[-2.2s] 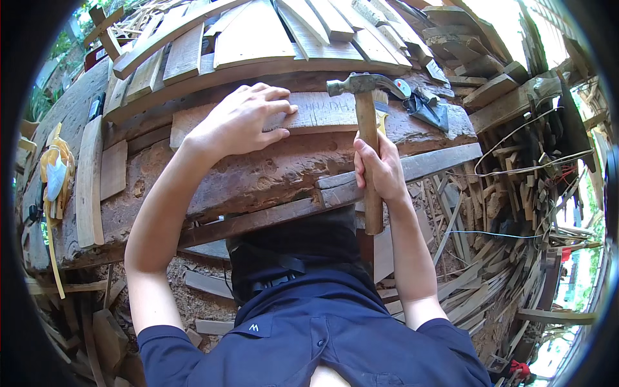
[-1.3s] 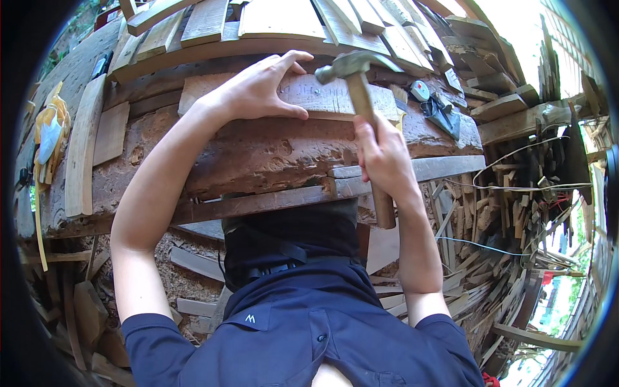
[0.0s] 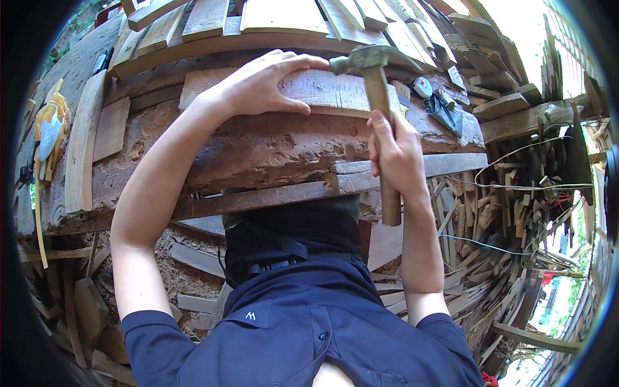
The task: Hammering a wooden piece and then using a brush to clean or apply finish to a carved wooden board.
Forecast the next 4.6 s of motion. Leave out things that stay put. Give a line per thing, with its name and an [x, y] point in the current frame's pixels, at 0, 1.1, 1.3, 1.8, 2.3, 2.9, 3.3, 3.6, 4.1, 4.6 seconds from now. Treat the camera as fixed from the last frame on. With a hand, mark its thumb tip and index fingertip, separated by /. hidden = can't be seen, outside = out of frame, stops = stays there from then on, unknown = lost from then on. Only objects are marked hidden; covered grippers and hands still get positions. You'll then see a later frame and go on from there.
claw hammer with wooden handle: [381, 111] [377, 112] [369, 124] [462, 136] [464, 127] stops
yellow-handled paintbrush: [402, 104] [402, 104] [402, 104] [402, 104] [402, 104] [402, 104] [405, 114] [417, 107] [382, 105] [338, 106]
wooden board with lettering: [292, 91] [292, 91] [292, 91] [292, 91] [303, 92] [271, 121] [274, 127] [265, 129] stops
left hand: [306, 111]/[319, 66] [305, 112]/[316, 48] [306, 110]/[316, 59] [303, 111]/[313, 85] [283, 117]/[314, 83] [247, 156]/[269, 99] [245, 153]/[233, 94] [170, 137]/[160, 119] [184, 122]/[180, 109] [182, 122]/[181, 113]
right hand: [371, 114]/[368, 130] [364, 117]/[367, 119] [359, 123]/[364, 126] [454, 129]/[461, 137] [454, 119]/[465, 124] [428, 102]/[434, 103] [394, 123]/[398, 106] [423, 113]/[408, 98] [398, 111]/[392, 108] [351, 115]/[339, 110]

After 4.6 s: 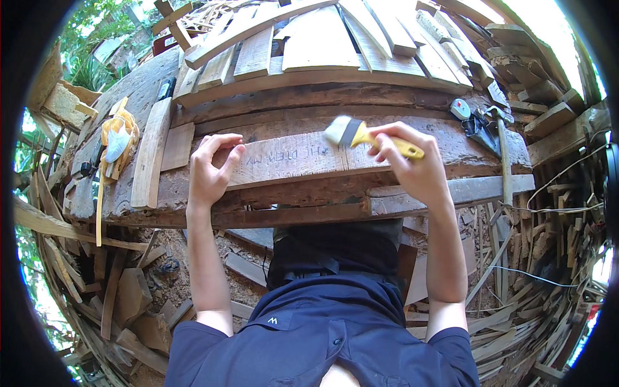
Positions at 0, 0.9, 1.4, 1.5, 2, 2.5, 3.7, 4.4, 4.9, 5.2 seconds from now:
yellow-handled paintbrush: [364, 135] [365, 130] [406, 137] [375, 160] [445, 160] [379, 161] [373, 165] [369, 143] [388, 137] [378, 154]
right hand: [379, 143]/[370, 139] [372, 144]/[361, 137] [413, 147]/[403, 142] [409, 155]/[398, 151] [460, 163]/[452, 160] [391, 162]/[388, 166] [391, 158]/[389, 153] [379, 146]/[378, 144] [386, 154]/[387, 146] [388, 173]/[384, 161]

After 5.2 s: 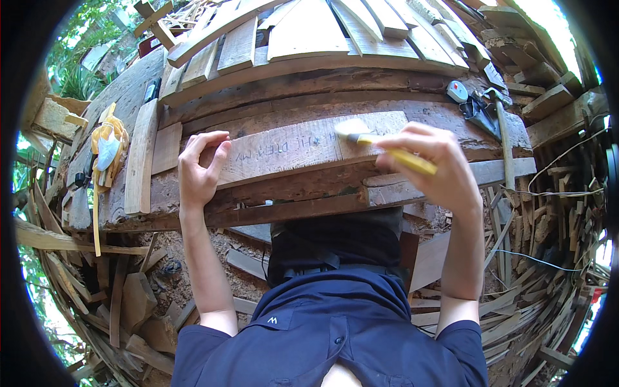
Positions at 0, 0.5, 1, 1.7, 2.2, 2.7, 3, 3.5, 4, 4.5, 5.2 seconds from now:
yellow-handled paintbrush: [372, 141] [397, 129] [359, 149] [363, 148] [367, 129] [416, 133] [401, 148] [458, 137] [458, 134] [447, 132] [430, 145]
right hand: [385, 160]/[380, 147] [402, 146]/[393, 144] [374, 146]/[366, 146] [371, 153]/[368, 152] [370, 147]/[362, 146] [419, 141]/[412, 141] [420, 146]/[409, 150] [460, 142]/[454, 145] [458, 136]/[454, 136] [447, 140]/[442, 140] [447, 138]/[440, 137]

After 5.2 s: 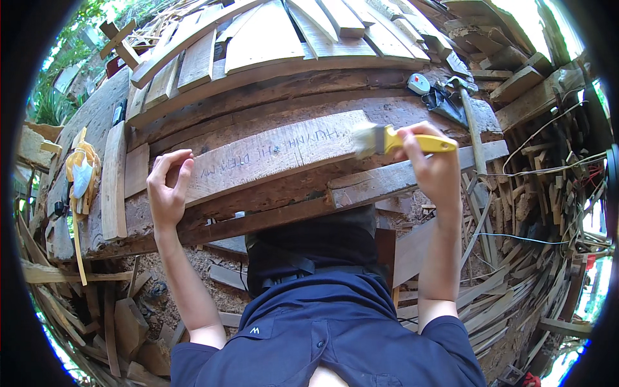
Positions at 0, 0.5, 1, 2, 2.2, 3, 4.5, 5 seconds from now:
yellow-handled paintbrush: [393, 140] [406, 123] [409, 123] [419, 138] [426, 140] [366, 114] [280, 111] [354, 118]
wooden board with lettering: [271, 154] [271, 154] [271, 154] [274, 153] [298, 144] [328, 137] [339, 136] [336, 131]
left hand: [188, 161]/[188, 153] [189, 160]/[188, 152] [190, 160]/[189, 152] [224, 189]/[200, 151] [257, 176]/[229, 137] [235, 167]/[228, 129] [235, 177]/[236, 134] [239, 172]/[239, 128]
right hand: [409, 132]/[403, 132] [401, 132]/[398, 134] [408, 131]/[406, 132] [427, 141]/[423, 136] [431, 147]/[430, 140] [376, 111]/[373, 116] [281, 118]/[283, 123] [362, 115]/[360, 121]

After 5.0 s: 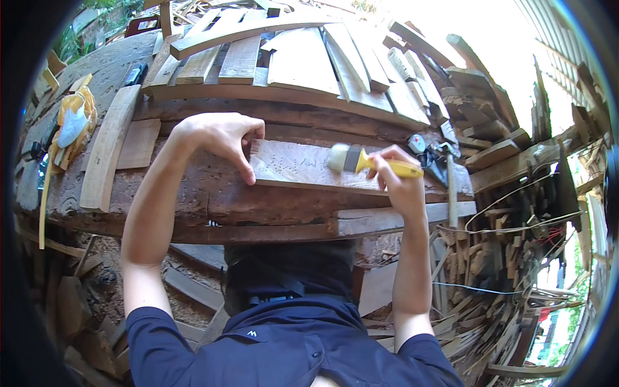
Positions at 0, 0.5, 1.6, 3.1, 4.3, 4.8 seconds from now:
yellow-handled paintbrush: [365, 162] [424, 185] [326, 164] [303, 156] [278, 151] [280, 160]
left hand: [248, 183]/[253, 140] [243, 185]/[247, 141] [240, 183]/[248, 143] [241, 182]/[249, 142] [229, 178]/[240, 138] [233, 181]/[239, 143]
right hand: [372, 161]/[368, 165] [431, 181]/[426, 187] [327, 171]/[331, 167] [303, 159]/[306, 156] [274, 151]/[280, 149] [279, 153]/[282, 157]

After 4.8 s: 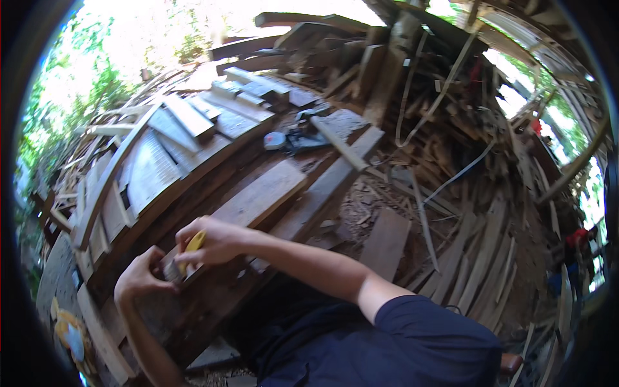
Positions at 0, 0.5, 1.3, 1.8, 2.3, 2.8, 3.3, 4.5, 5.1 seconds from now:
yellow-handled paintbrush: [186, 255] [190, 238] [204, 243] [206, 238] [207, 223] [214, 212] [254, 188] [277, 185] [272, 187]
wooden board with lettering: [242, 213] [242, 216] [243, 214] [242, 216] [241, 217] [239, 222] [233, 223] stops
left hand: [179, 290]/[166, 260] [184, 288]/[170, 257] [184, 287]/[170, 256] [185, 288]/[169, 256] [185, 286]/[169, 256] [185, 288]/[169, 257] [186, 286]/[169, 253] [184, 285]/[166, 252] [187, 281]/[174, 249]
right hand: [180, 252]/[187, 251] [191, 247]/[198, 249] [201, 233]/[206, 234] [207, 235]/[211, 233] [208, 229]/[215, 225] [218, 220]/[223, 218] [260, 198]/[263, 200] [288, 180]/[288, 180] [280, 186]/[280, 188]

